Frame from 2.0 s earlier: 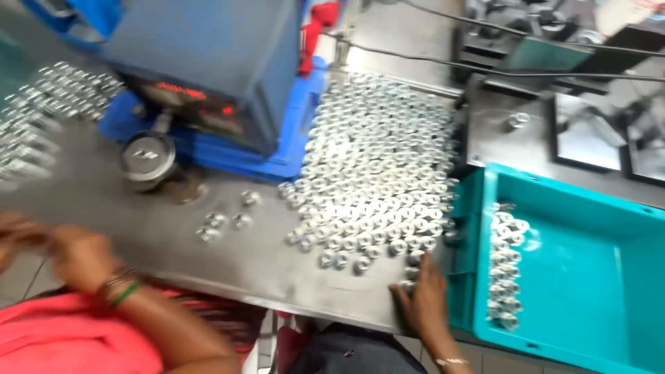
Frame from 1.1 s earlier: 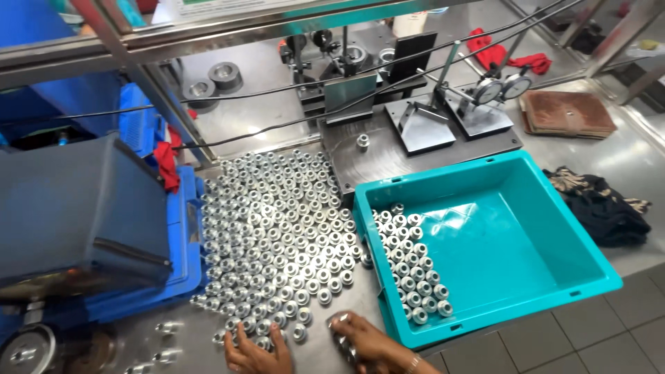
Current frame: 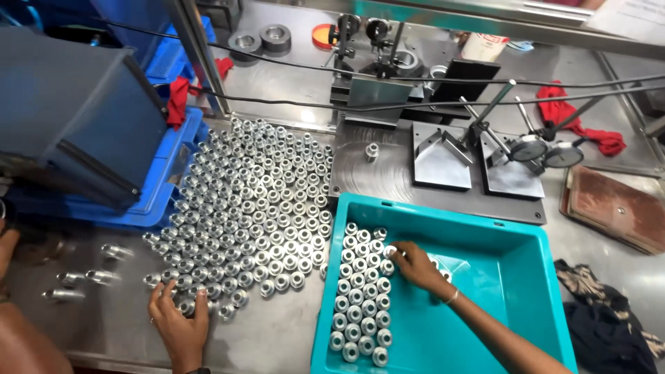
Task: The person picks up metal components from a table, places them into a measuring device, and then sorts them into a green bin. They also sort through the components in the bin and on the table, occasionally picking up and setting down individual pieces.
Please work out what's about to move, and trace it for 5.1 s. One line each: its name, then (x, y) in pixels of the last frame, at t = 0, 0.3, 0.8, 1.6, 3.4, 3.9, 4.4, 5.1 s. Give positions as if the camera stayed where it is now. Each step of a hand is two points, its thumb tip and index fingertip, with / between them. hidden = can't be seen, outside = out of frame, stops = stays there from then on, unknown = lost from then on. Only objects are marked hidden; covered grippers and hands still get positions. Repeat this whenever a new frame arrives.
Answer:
handful of silver metal bushings: (436, 270) (436, 270) (436, 270) (427, 280) hidden hidden hidden hidden
left hand: (203, 293)/(170, 283) (203, 294)/(172, 284) (205, 293)/(174, 283) (206, 291)/(176, 282) (80, 254)/(70, 240) (63, 256)/(52, 253) (144, 257)/(139, 250) (60, 247)/(43, 238)
right hand: (393, 256)/(392, 247) (421, 266)/(423, 240) (403, 250)/(401, 241) (419, 291)/(417, 278) unknown

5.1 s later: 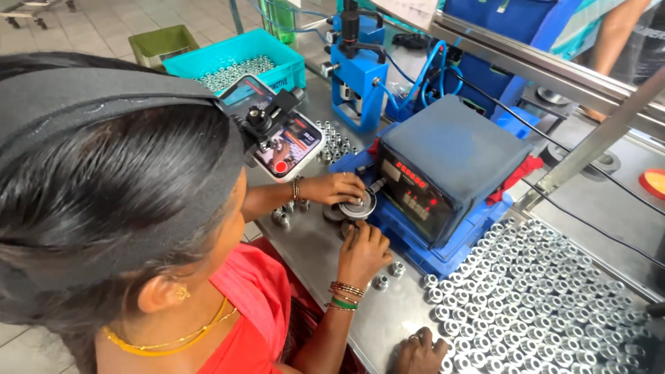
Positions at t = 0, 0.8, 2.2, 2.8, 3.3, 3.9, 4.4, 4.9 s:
handful of silver metal bushings: (432, 348) (426, 335) outside outside outside outside outside outside
left hand: (378, 243)/(373, 230) (346, 242)/(354, 230) outside outside outside outside outside outside
right hand: (404, 345)/(405, 344) outside outside outside outside outside outside outside

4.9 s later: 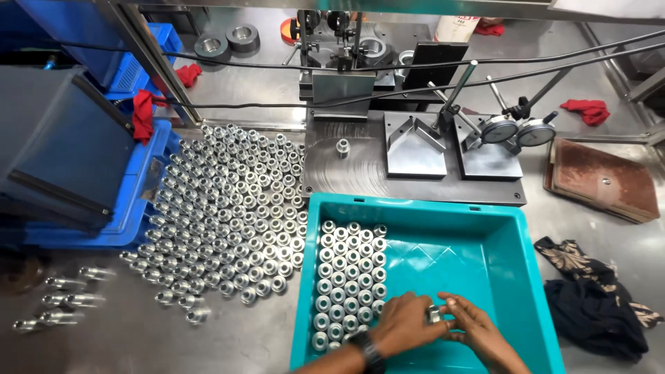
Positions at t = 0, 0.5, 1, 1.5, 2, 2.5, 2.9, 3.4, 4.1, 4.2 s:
handful of silver metal bushings: (429, 314) (442, 302) (414, 326) hidden hidden hidden hidden hidden hidden hidden
silver metal bushing: hidden hidden (406, 284) (406, 284) (406, 284) (401, 286) (406, 314) hidden hidden hidden
left hand: (443, 324)/(422, 319) (430, 343)/(445, 300) (340, 316)/(323, 280) (370, 341)/(373, 318) (367, 338)/(373, 320) (345, 341)/(350, 326) (219, 325)/(194, 304) (212, 307)/(185, 281) (201, 313)/(188, 287) (202, 313)/(188, 287)
right hand: (445, 311)/(431, 306) (452, 311)/(455, 287) (421, 359)/(423, 317) (413, 325)/(411, 307) (413, 359)/(404, 348) (400, 302)/(398, 279) (409, 323)/(407, 308) (271, 346)/(271, 307) (217, 313)/(232, 290) (218, 315)/(236, 294)

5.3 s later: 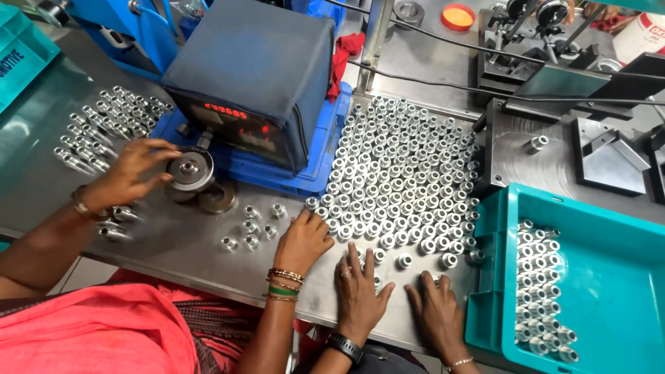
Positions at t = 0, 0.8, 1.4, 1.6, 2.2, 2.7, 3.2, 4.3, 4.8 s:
handful of silver metal bushings: (434, 288) (586, 308) hidden hidden hidden hidden hidden hidden hidden
handful of silver metal bushings: (364, 267) (364, 267) (364, 267) (364, 267) (364, 267) (361, 255) (345, 254) (572, 267) (560, 249)
handful of silver metal bushings: hidden hidden hidden hidden hidden (404, 274) (443, 338) (572, 270) (576, 255)
left hand: (392, 282)/(368, 248) (389, 272)/(371, 260) (389, 293)/(358, 247) (382, 302)/(361, 251) (317, 262)/(317, 256) (369, 268)/(371, 254) (357, 257)/(355, 252) (606, 269)/(595, 267) (583, 248)/(578, 248)
right hand: (407, 290)/(423, 272) (582, 284)/(573, 283) (549, 288)/(557, 262) (501, 285)/(509, 247) (375, 306)/(367, 268) (394, 299)/(400, 280) (459, 303)/(446, 309) (566, 271)/(554, 255) (585, 260)/(576, 241)

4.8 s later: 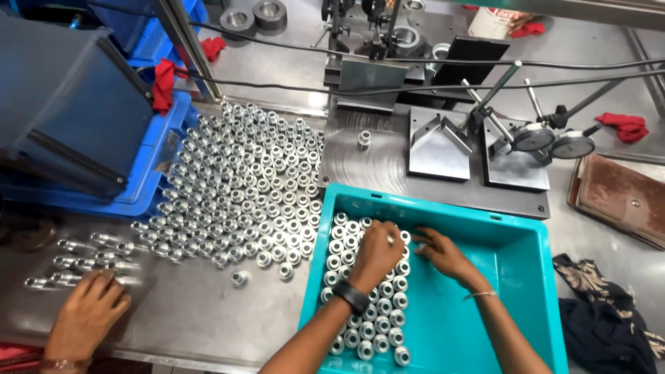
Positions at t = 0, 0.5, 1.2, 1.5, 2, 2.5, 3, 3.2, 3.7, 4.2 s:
handful of silver metal bushings: (392, 240) (440, 258) hidden hidden hidden hidden hidden hidden hidden hidden
handful of silver metal bushings: (421, 242) (460, 262) hidden hidden hidden hidden hidden hidden hidden hidden
handful of silver metal bushings: hidden hidden hidden (213, 267) (211, 260) (208, 276) (211, 308) (216, 299) (228, 292) (226, 324)
left hand: (401, 237)/(399, 238) (442, 267)/(439, 254) (191, 312)/(160, 292) (194, 261)/(165, 226) (193, 261)/(163, 232) (192, 257)/(167, 245) (201, 282)/(181, 275) (213, 278)/(196, 274) (207, 274)/(193, 260) (210, 280)/(202, 264)
right hand: (425, 247)/(423, 227) (453, 259)/(452, 249) (386, 262)/(390, 236) (187, 314)/(191, 270) (190, 277)/(206, 259) (188, 279)/(204, 266) (193, 313)/(209, 304) (200, 309)/(215, 299) (213, 300)/(223, 291) (221, 310)/(236, 306)

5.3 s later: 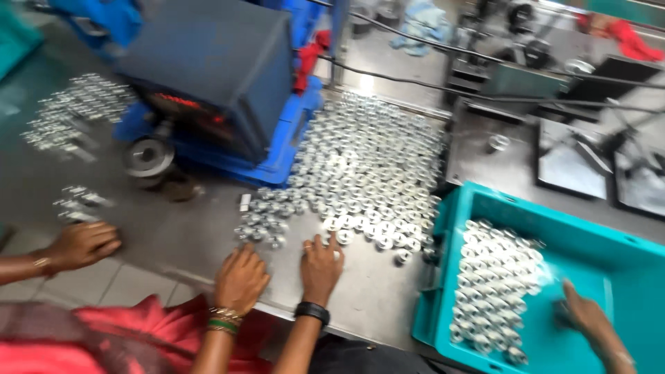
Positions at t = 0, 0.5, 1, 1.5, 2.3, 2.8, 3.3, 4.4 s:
handful of silver metal bushings: (332, 239) (332, 239) (321, 261) (346, 280) (356, 298) (568, 326) (529, 332) (517, 341)
handful of silver metal bushings: (261, 235) (261, 235) (262, 227) (275, 235) (295, 246) (297, 250) (296, 253) (292, 255)
left hand: (334, 248)/(329, 231) (269, 240)/(240, 218) (279, 229)/(246, 212) (296, 240)/(267, 226) (307, 253)/(296, 247) stops
right hand: (566, 287)/(553, 309) (486, 268)/(502, 246) (308, 270)/(311, 258) (331, 303)/(339, 278) (358, 269)/(362, 264) (556, 305)/(566, 302) (518, 333)/(531, 325) (538, 347)/(533, 327)

